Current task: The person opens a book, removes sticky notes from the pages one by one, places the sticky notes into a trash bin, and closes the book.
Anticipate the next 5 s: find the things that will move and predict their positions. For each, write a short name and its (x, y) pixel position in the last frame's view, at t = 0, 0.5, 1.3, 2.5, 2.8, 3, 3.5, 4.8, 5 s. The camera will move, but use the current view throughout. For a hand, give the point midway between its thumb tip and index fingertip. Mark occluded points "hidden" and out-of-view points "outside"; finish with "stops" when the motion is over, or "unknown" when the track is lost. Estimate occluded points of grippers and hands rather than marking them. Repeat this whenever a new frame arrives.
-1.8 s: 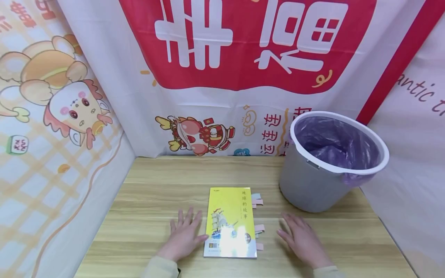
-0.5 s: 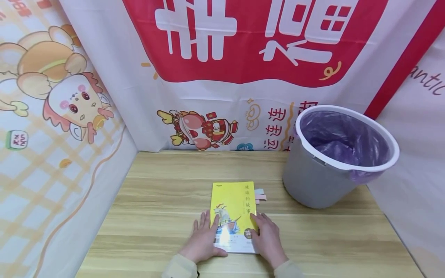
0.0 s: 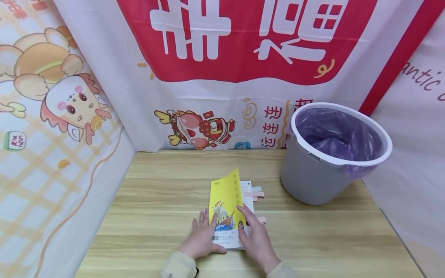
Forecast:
yellow paperback book: (232, 214) (228, 214) (214, 213) stops
left hand: (219, 231) (205, 211) (176, 190) (206, 200) (209, 206) (209, 208) (214, 215) unknown
right hand: (234, 216) (221, 223) (196, 233) (201, 239) (219, 226) (229, 214) (222, 212) (228, 202) (228, 199)

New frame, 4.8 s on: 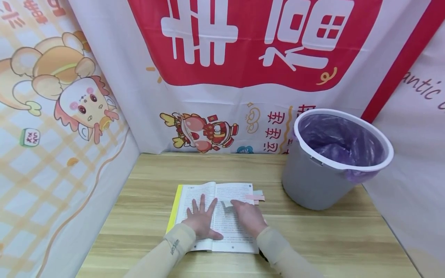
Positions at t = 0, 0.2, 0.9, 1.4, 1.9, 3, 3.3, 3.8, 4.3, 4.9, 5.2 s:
pale green square sticky note: (229, 203) (230, 200) (235, 191) (240, 183) (246, 178) (270, 158) (284, 147) (314, 133) (319, 138) hidden hidden
right hand: (230, 204) (231, 201) (238, 199) (244, 189) (251, 183) (274, 162) (288, 151) (318, 136) (323, 140) (318, 144) (318, 144)

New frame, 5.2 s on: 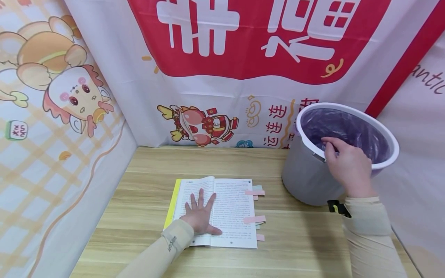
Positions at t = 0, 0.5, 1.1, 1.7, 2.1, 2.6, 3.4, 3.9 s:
right hand: (322, 141) (323, 140) (299, 176) (274, 210) (268, 218) (264, 222) (258, 222) (256, 220)

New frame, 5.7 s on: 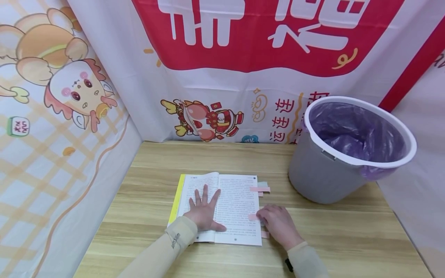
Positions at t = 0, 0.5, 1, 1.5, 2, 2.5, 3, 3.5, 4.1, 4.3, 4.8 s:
pink sticky note strip: (255, 217) (255, 217) (259, 217) (261, 215) (264, 214) (283, 210) (293, 192) (298, 189) (312, 175) (330, 163) (356, 131)
right hand: (255, 216) (256, 217) (260, 217) (261, 216) (264, 216) (277, 208) (295, 195) (301, 193) (317, 177) (333, 163) (360, 130)

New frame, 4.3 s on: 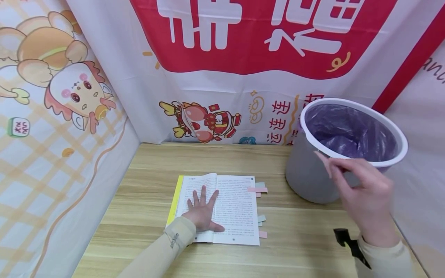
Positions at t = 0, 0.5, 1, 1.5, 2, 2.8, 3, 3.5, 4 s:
pink sticky note strip: (324, 161) (349, 131) (341, 137) (339, 141) (338, 142) hidden hidden hidden hidden
right hand: (327, 162) (352, 130) (343, 136) (339, 142) (338, 143) (337, 144) (337, 145) (338, 143) (344, 136)

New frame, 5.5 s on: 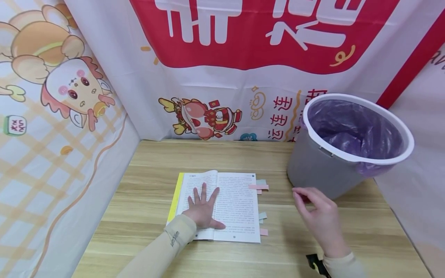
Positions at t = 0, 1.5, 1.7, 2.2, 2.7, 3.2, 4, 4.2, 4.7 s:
right hand: (290, 193) (277, 205) (277, 205) (276, 205) (271, 202) (266, 197) (260, 188) stops

